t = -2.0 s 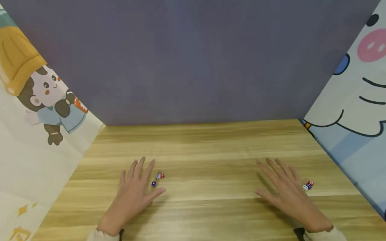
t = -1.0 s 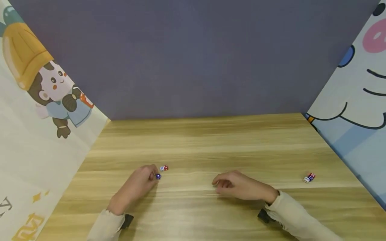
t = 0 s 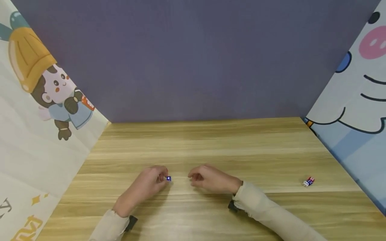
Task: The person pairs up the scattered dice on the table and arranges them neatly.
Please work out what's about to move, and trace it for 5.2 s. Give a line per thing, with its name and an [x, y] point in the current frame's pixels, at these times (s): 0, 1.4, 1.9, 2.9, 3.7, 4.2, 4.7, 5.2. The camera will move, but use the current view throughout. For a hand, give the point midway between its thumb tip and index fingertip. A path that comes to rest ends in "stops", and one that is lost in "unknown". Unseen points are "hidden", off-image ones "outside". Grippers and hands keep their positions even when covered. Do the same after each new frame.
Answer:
blue die: [169, 179] [224, 187] [224, 191] stops
left hand: [169, 183] [224, 191] [225, 195] stops
right hand: [190, 183] [227, 192] [227, 196] [234, 193] [310, 179] [315, 187] [317, 187] [319, 188]

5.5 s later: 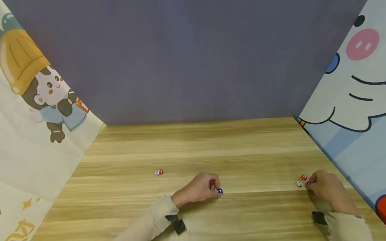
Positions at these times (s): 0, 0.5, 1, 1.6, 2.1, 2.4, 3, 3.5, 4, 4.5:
blue die: [308, 183] [310, 181] [298, 173] [260, 180] [235, 184] [229, 190] [225, 191] stops
right hand: [312, 189] [313, 186] [300, 178] [260, 184] [236, 189] [231, 194] [228, 195] stops

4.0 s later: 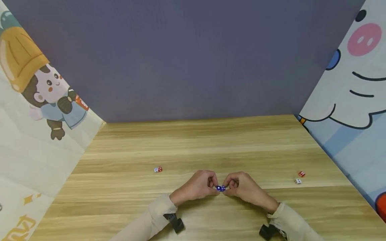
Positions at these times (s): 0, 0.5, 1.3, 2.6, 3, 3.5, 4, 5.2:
red die: [160, 169] [160, 169] hidden [160, 168] [162, 168] [162, 168] [169, 165] [212, 177]
left hand: [220, 192] [219, 192] [180, 170] [160, 171] [161, 171] [162, 171] [169, 169] [214, 181]

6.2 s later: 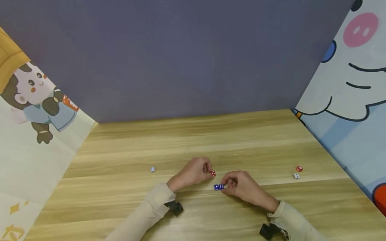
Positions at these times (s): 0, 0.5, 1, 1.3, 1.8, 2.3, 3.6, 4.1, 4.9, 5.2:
right hand: [224, 191] [224, 191] [224, 191] [224, 192] [225, 193] [250, 174] [306, 169] [307, 171] stops

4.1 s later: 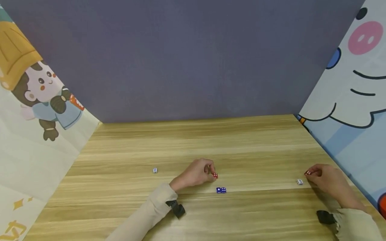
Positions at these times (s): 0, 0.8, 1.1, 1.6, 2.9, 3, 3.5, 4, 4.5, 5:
red die: [308, 173] [309, 174] [308, 174] [307, 173] [267, 159] [260, 159] [235, 168] [223, 175] stops
right hand: [311, 176] [311, 177] [310, 178] [309, 176] [269, 163] [262, 164] [236, 172] [225, 179] stops

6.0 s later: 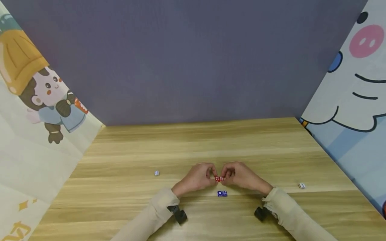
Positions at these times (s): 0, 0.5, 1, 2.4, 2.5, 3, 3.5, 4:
left hand: [219, 182] [219, 178] [205, 165] [156, 174] [156, 174] [159, 177] stops

